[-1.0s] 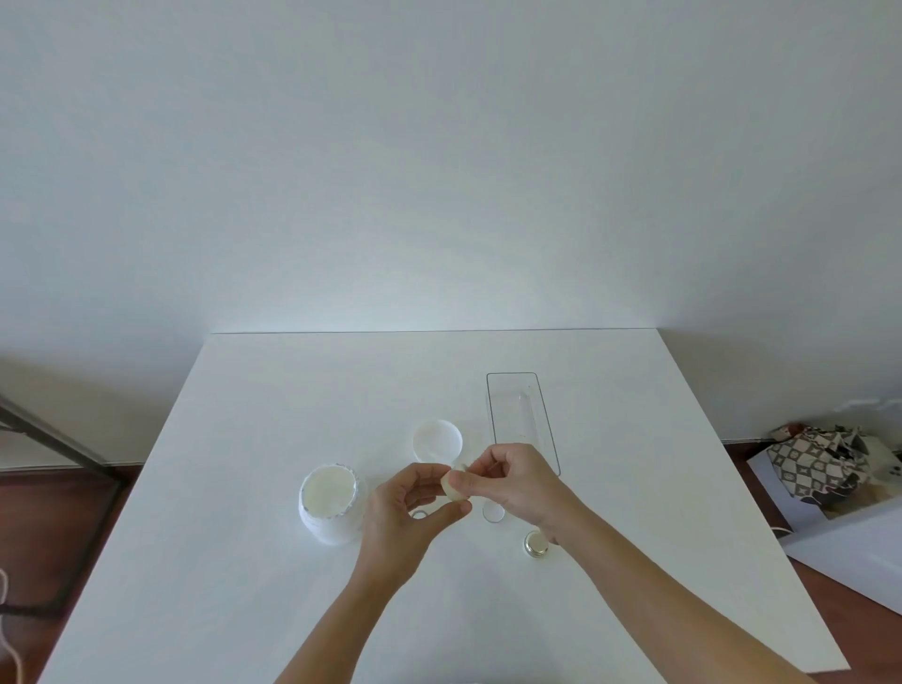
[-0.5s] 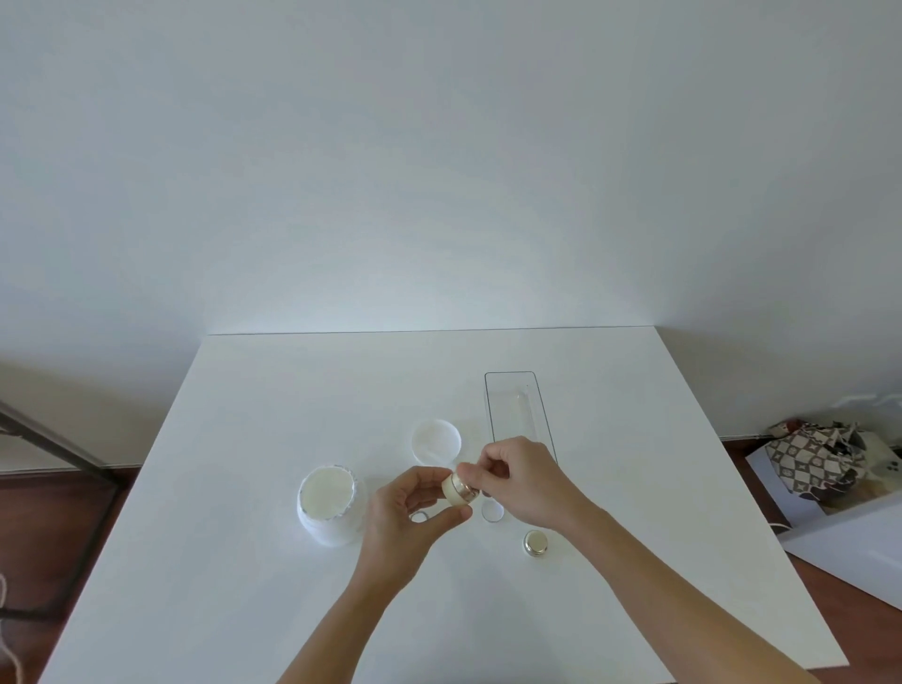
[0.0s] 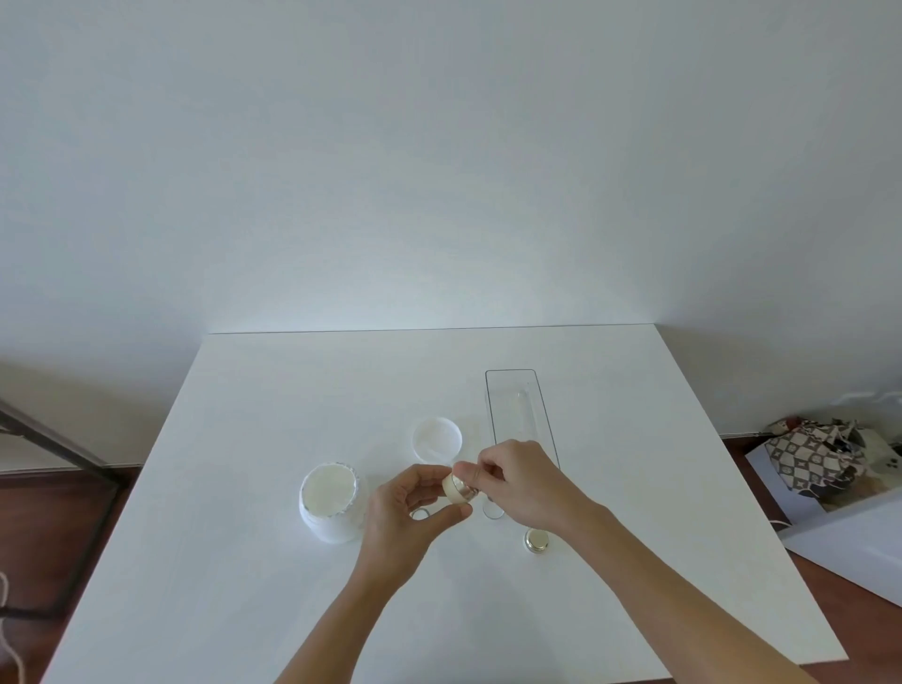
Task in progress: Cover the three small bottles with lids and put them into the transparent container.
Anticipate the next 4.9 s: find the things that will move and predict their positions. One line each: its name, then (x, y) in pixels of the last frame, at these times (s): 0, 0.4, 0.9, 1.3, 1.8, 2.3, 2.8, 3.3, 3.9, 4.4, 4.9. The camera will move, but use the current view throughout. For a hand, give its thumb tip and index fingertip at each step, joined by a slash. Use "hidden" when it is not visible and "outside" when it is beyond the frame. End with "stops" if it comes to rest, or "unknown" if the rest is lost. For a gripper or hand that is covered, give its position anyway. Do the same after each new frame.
small glass bottle: (452, 489) (448, 495) (445, 509) (481, 540) (484, 557) stops
small gold lid: (462, 484) (458, 490) (452, 502) (481, 535) (483, 553) stops
small glass bottle: (419, 515) (419, 515) (419, 515) (419, 515) (419, 515) (419, 515) (432, 512) (442, 487) (447, 482) (453, 487) (459, 486)
small gold lid: (495, 509) (495, 509) (495, 509) (495, 509) (495, 509) (487, 505) (477, 500) (465, 465) (456, 469) (460, 477) (466, 480)
left hand: (467, 511)/(453, 480) (464, 518)/(451, 486) (461, 533)/(451, 506) (436, 568)/(407, 510) (428, 547)/(409, 512) (430, 539)/(416, 519) (448, 538)/(431, 517) (457, 509)/(445, 485) (466, 502)/(450, 476) (470, 508)/(456, 480) (475, 506)/(458, 480)
right hand: (452, 466)/(487, 490) (450, 480)/(469, 491) (444, 503)/(448, 503) (473, 538)/(481, 525) (478, 551)/(485, 539) (485, 509)/(486, 490) (470, 505)/(480, 496) (462, 477)/(484, 472) (448, 479)/(454, 462) (460, 475)/(459, 473) (460, 469)/(474, 479)

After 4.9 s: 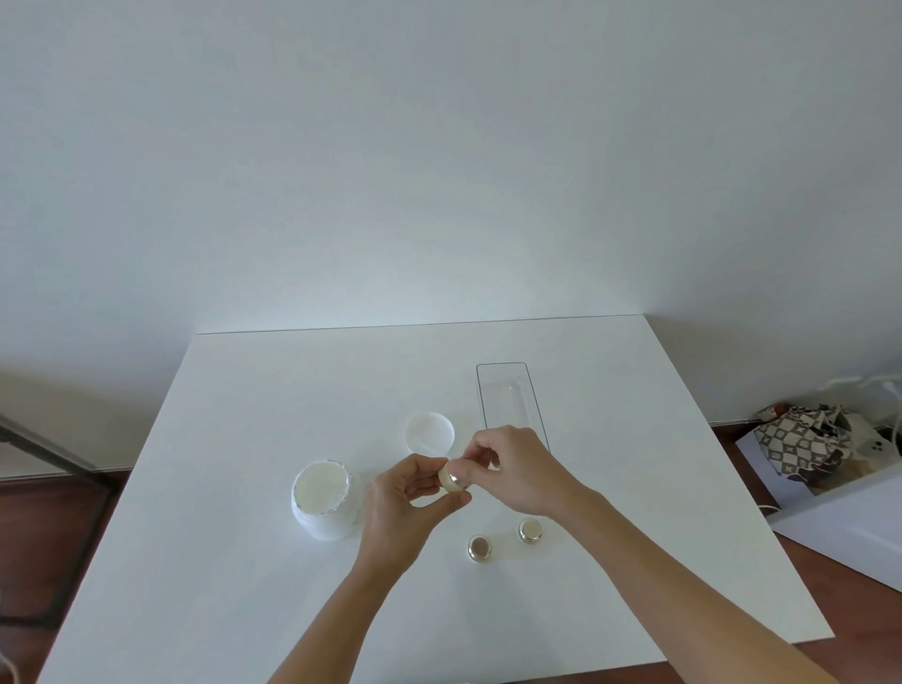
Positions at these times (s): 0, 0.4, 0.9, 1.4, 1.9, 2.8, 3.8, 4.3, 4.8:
small glass bottle: (479, 551) (479, 551) (479, 551) (479, 551) (479, 551) (479, 549) (505, 438) (507, 454) (504, 456)
small gold lid: (479, 546) (479, 546) (479, 546) (479, 546) (479, 546) (480, 545) (505, 434) (508, 450) (505, 453)
small glass bottle: (450, 479) (450, 480) (458, 486) (467, 486) (505, 490) (522, 451) stops
small gold lid: (457, 474) (457, 474) (465, 480) (473, 482) (510, 485) (521, 447) stops
left hand: (466, 499)/(449, 473) (467, 499)/(450, 473) (476, 506)/(456, 480) (486, 507)/(468, 483) (511, 534)/(485, 474) (480, 557)/(484, 531) (510, 443)/(508, 427) (504, 454)/(504, 446) (504, 448)/(505, 446)
right hand: (451, 463)/(465, 472) (453, 473)/(460, 470) (458, 478)/(465, 477) (467, 479)/(477, 480) (503, 489)/(510, 486) (532, 442)/(530, 444) (534, 501)/(534, 493) (517, 537)/(526, 509) (533, 529)/(528, 513)

